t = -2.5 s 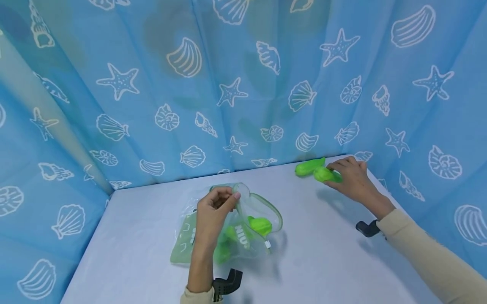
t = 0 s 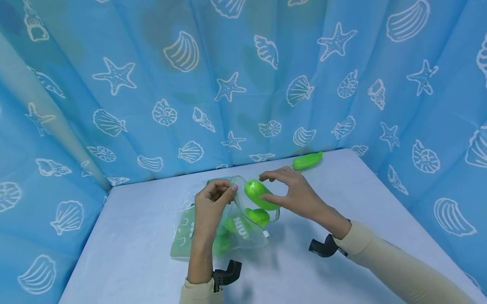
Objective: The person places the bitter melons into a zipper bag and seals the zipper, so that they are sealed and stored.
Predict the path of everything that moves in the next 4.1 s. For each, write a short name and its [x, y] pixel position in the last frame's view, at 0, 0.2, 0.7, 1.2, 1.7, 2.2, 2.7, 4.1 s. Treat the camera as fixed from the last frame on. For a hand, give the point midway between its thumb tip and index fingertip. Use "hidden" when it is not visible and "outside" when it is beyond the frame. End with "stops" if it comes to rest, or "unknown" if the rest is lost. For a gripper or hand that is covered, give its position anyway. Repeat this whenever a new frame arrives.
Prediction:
green toy bitter melon: [260, 195] [279, 215] [299, 211] [304, 194] [308, 189] [287, 193] [258, 200] [248, 204]
right hand: [264, 186] [261, 190] [301, 194] [309, 197] [315, 191] [297, 195] [262, 198] [305, 159]

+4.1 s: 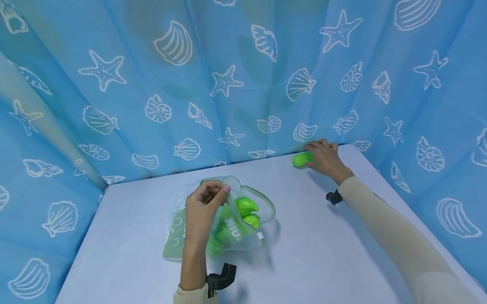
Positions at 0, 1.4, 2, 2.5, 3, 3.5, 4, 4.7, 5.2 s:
translucent green zipper bag: [222, 222] [220, 222] [220, 224] [223, 226] [223, 224] [223, 224] [222, 225] [248, 228] [250, 228]
green toy bitter melon: [304, 159] [301, 174] [259, 194] [248, 203] [256, 207] [250, 208] [247, 209] [249, 219] [249, 221]
right hand: [306, 156] [302, 175] [263, 194] [245, 201] [264, 205] [261, 206] [269, 188] [255, 198] [266, 196]

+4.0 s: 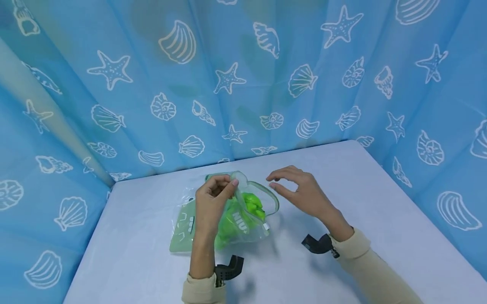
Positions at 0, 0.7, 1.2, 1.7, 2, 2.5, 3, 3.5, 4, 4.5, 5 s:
translucent green zipper bag: [227, 218] [252, 221] [254, 220] [263, 216] [265, 210] [262, 204] [252, 177] [245, 170] [240, 170] [246, 173] [241, 183]
green toy bitter melon: [250, 203] [253, 212] [253, 214] hidden hidden hidden hidden hidden hidden hidden hidden
left hand: [239, 180] [228, 183] [232, 186] [247, 191] [270, 222] [258, 241] [218, 195] [203, 173] [196, 170] [192, 172] [194, 174]
right hand: [272, 182] [258, 192] [269, 190] [286, 167] [294, 162] [298, 160] [296, 160] [298, 154] [295, 142] [311, 136] [266, 169]

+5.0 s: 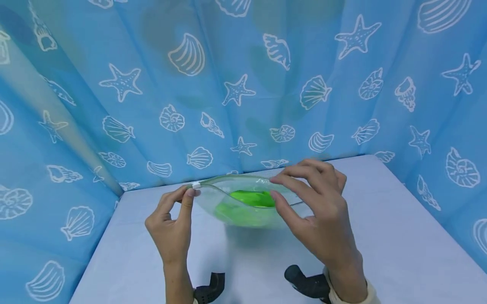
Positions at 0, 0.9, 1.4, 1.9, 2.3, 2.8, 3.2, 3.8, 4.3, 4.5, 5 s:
translucent green zipper bag: [245, 200] [299, 203] [246, 217] [247, 215] [249, 216] [251, 215] [252, 213] stops
left hand: [197, 187] [229, 192] [233, 195] [231, 195] [228, 195] [225, 195] [221, 195] [217, 195] [215, 195] [213, 196] [210, 195]
right hand: [272, 187] [232, 200] [238, 197] [243, 197] [247, 197] [253, 195] [257, 195] [263, 193] [268, 193] stops

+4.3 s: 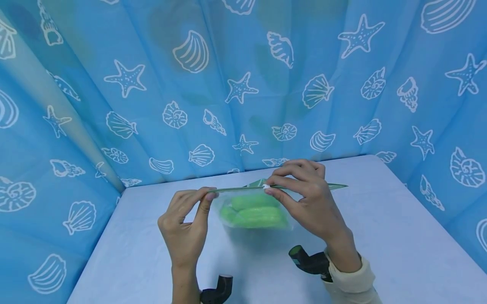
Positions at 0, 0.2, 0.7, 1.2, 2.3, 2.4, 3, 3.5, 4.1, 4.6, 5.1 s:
translucent green zipper bag: [253, 207] [254, 207] [253, 206] [251, 206] [245, 205] [244, 205] [243, 204] [243, 203] [243, 202] [240, 202] [238, 201]
left hand: [217, 190] [215, 191] [212, 190] [208, 190] [202, 189] [202, 189] [199, 189] [198, 189] [197, 188] [193, 188] [189, 188]
right hand: [270, 188] [271, 188] [273, 187] [275, 187] [282, 184] [282, 183] [285, 182] [289, 180] [292, 178] [295, 177] [299, 176]

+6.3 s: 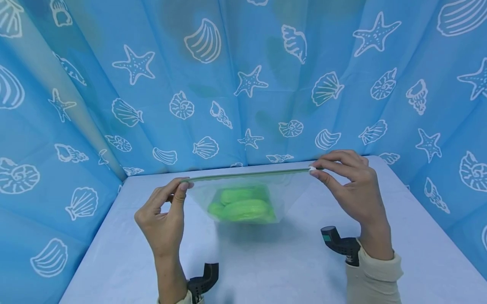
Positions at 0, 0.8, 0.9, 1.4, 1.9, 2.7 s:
translucent green zipper bag: [244, 195] [244, 195] [243, 195] [245, 198] [252, 175] [255, 174]
left hand: [191, 180] [188, 180] [188, 180] [193, 181] [201, 132] [213, 173]
right hand: [314, 170] [316, 170] [315, 170] [314, 175] [312, 127] [307, 170]

